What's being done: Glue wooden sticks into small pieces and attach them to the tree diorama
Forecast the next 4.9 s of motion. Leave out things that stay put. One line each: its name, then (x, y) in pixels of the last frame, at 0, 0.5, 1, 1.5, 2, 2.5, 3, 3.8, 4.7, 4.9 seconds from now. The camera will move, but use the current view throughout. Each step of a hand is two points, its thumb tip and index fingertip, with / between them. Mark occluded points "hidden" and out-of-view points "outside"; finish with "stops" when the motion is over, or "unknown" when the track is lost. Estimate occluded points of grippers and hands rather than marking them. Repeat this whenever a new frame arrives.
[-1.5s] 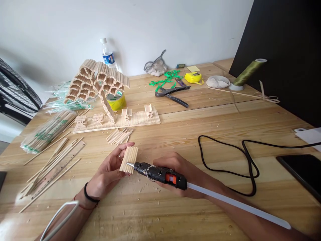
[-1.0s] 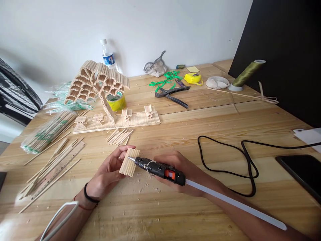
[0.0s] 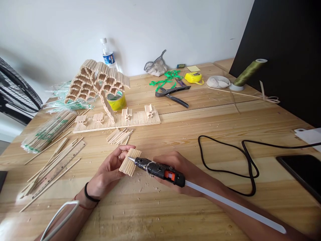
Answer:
small panel of wooden sticks: (129, 163) (130, 163) (130, 163) (131, 166) (132, 169) stops
left hand: (129, 172)/(135, 147) (129, 175)/(135, 149) (129, 174)/(135, 149) (129, 175)/(136, 150) (130, 178)/(138, 152) stops

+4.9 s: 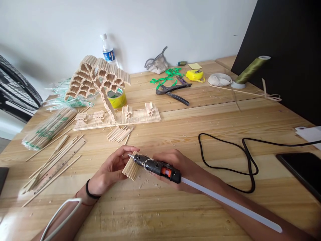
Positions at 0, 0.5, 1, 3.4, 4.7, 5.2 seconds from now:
left hand: (131, 175)/(138, 151) (131, 176)/(139, 151) (133, 175)/(139, 152) (129, 174)/(137, 148) (128, 176)/(137, 149) (128, 172)/(135, 144)

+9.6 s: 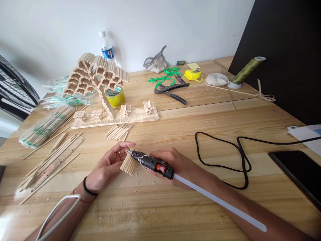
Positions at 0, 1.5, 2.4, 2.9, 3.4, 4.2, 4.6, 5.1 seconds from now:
black hot glue gun: (152, 163) (152, 164) (154, 153) (155, 152) (159, 153) (160, 158) (159, 158) (160, 161)
small panel of wooden sticks: (130, 162) (131, 164) (139, 146) (140, 144) (141, 142) (135, 157) (129, 157) (126, 159)
left hand: (128, 163)/(135, 144) (131, 167)/(137, 150) (100, 136)/(99, 146) (111, 139)/(117, 137) (96, 131)/(119, 137) (121, 169)/(135, 152) (128, 174)/(134, 151) (125, 178)/(132, 151)
right hand: (157, 171)/(158, 172) (154, 170)/(154, 173) (151, 159)/(155, 164) (151, 157)/(155, 163) (150, 156)/(160, 162) (149, 165)/(161, 170) (148, 164)/(161, 170) (150, 170)/(159, 175)

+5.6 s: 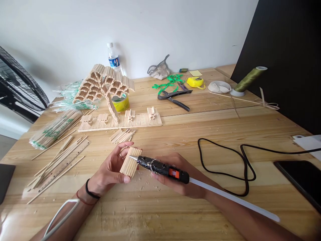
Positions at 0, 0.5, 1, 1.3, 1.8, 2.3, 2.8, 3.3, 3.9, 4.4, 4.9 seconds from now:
black hot glue gun: (163, 169) (164, 165) (163, 165) (162, 165) (162, 172) (162, 169) (162, 167) (162, 172) (166, 161) (163, 167) (162, 168)
left hand: (131, 182)/(133, 144) (129, 181)/(136, 148) (129, 180)/(136, 147) (130, 178)/(134, 146) (129, 175)/(136, 148) (130, 173)/(136, 146) (131, 174)/(135, 146) (132, 170)/(135, 146) (130, 170)/(135, 143) (129, 171)/(134, 143) (132, 175)/(135, 145)

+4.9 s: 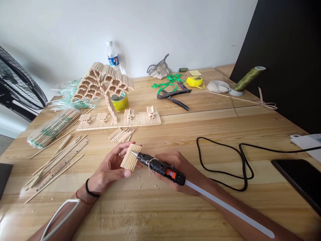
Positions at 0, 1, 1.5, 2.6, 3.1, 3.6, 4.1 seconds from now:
black hot glue gun: (161, 167) (162, 169) (163, 169) (164, 142) (155, 141) (153, 141) (153, 141)
small panel of wooden sticks: (131, 157) (130, 156) (130, 158) (126, 155) (133, 158) (139, 163) (143, 159)
left hand: (131, 174)/(134, 144) (130, 172)/(132, 143) (130, 172)/(134, 143) (123, 165)/(133, 142) (137, 171)/(136, 144) (144, 176)/(139, 148) (131, 157)/(133, 160)
right hand: (157, 172)/(158, 177) (159, 175)/(162, 178) (158, 172)/(161, 176) (168, 150)/(164, 146) (163, 143)/(162, 139) (148, 171)/(154, 178) (154, 153)/(155, 160)

